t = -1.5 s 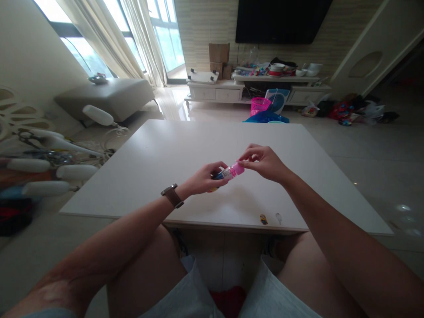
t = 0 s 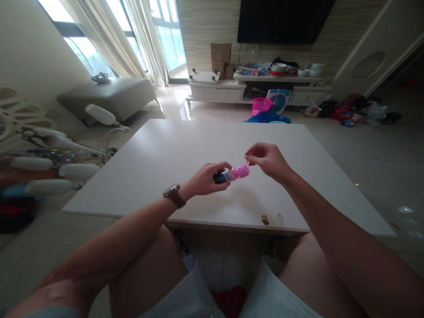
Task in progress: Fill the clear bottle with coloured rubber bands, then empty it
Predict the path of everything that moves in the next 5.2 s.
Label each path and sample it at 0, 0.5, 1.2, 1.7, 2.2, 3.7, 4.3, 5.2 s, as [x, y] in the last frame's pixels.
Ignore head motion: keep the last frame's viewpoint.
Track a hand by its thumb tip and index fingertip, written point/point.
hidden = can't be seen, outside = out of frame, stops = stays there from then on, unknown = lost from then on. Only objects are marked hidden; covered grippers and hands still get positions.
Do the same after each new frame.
clear bottle of coloured rubber bands: [221, 177] [218, 169] [219, 169] [221, 175] [220, 170] [221, 177] stops
pink bottle cap: [243, 170] [236, 158] [235, 160] stops
bunch of pink and white rubber bands: [232, 175] [226, 164] [226, 166] [227, 168] stops
left hand: [228, 183]/[232, 173] [227, 174]/[226, 165] [228, 175]/[227, 166] [229, 176]/[229, 169] [228, 177]/[228, 165] [232, 180]/[226, 173] stops
right hand: [241, 157]/[246, 156] [244, 158]/[241, 156] [245, 152]/[243, 155] [242, 164]/[235, 155] [236, 165]/[235, 163] [237, 168]/[230, 161] [237, 168]/[231, 161] [236, 167]/[231, 157]

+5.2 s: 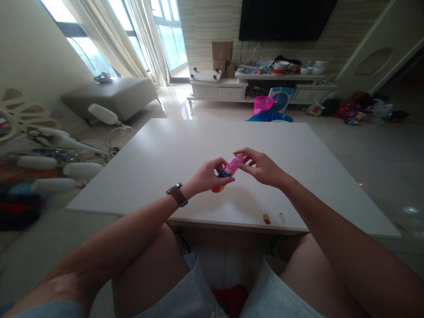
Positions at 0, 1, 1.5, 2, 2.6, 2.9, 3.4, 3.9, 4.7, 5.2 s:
clear bottle of coloured rubber bands: [224, 178] [228, 179] [229, 180] [229, 180] [228, 178] [244, 155] stops
pink bottle cap: [237, 162] [233, 159] [234, 160] [233, 161] [233, 160] [248, 145] [246, 143] stops
left hand: [235, 181]/[228, 171] [234, 179]/[230, 166] [235, 181]/[231, 168] [235, 181]/[231, 168] [235, 178]/[230, 165] [228, 175]/[226, 166] [228, 185]/[232, 180] [223, 187]/[225, 189] [227, 201]/[227, 203] [227, 202]/[230, 204]
right hand: [237, 166]/[233, 156] [236, 163]/[235, 154] [235, 163]/[235, 153] [230, 165]/[234, 155] [228, 170]/[235, 154] [242, 152]/[249, 140] [242, 149]/[248, 139] [245, 148]/[250, 143] [233, 216]/[224, 203] [233, 218]/[223, 204]

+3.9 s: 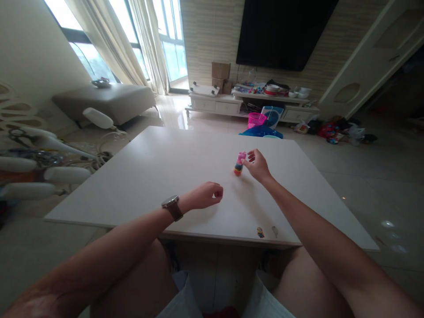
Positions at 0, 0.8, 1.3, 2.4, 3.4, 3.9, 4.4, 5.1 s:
clear bottle of coloured rubber bands: [238, 167] [238, 167] [238, 167] [238, 167] [238, 167] [238, 167] [239, 168] [232, 176]
pink bottle cap: [242, 157] [242, 157] [242, 157] [242, 157] [242, 157] [242, 157] [241, 158] [244, 166]
left hand: [220, 199]/[221, 201] [223, 214]/[223, 216] [223, 214]/[226, 217] [220, 215]/[221, 216] [218, 212]/[220, 214] [226, 196]/[229, 192] [218, 189]/[224, 186] [222, 188]/[225, 176]
right hand: [241, 161]/[246, 157] [228, 229]/[219, 216] [228, 232]/[218, 217] [221, 229]/[216, 219] [221, 227]/[217, 218] [231, 195]/[225, 194] [241, 167]/[238, 156] [238, 168]/[240, 165]

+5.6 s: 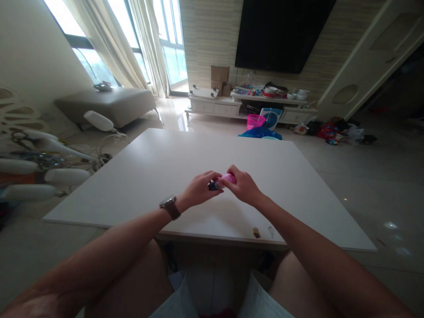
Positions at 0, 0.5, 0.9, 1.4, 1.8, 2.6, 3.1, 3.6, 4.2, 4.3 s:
right hand: [221, 181]/[229, 180] [223, 182]/[227, 182] [223, 183]/[224, 180] [223, 182]/[224, 180] [228, 183]/[221, 178] [227, 181]/[225, 176] [232, 184]/[225, 177] stops

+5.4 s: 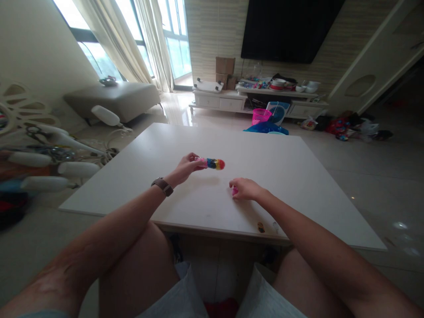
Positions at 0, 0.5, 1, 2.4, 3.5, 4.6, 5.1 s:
clear bottle of coloured rubber bands: [211, 163] [213, 164] [200, 156] [201, 158] [192, 151] [200, 157] [192, 150]
bunch of pink and white rubber bands: [203, 163] [211, 174] [206, 163] [207, 165] [201, 181] stops
left hand: [207, 162]/[200, 160] [215, 175]/[213, 167] [210, 162]/[208, 161] [207, 161]/[207, 163] [200, 156]/[199, 157] [205, 160]/[206, 163] [199, 154]/[199, 157]
right hand: [233, 198]/[230, 189] [219, 176]/[218, 162] [212, 176]/[214, 167] [207, 188]/[207, 167] [208, 187]/[204, 168] stops

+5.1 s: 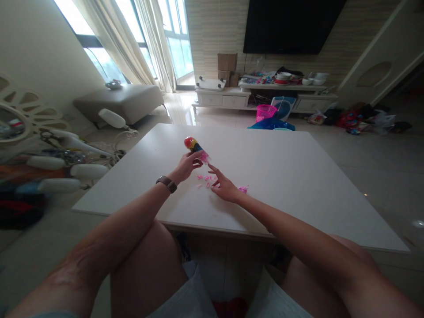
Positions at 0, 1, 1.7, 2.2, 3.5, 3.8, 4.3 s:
clear bottle of coloured rubber bands: [196, 149] [197, 151] [204, 155] [199, 153] [202, 154] [195, 151] [204, 156]
left hand: [204, 153]/[204, 156] [204, 154]/[204, 157] [210, 159]/[209, 162] [206, 155]/[206, 160] [209, 157]/[208, 161] [202, 151]/[201, 156] [211, 159]/[209, 164]

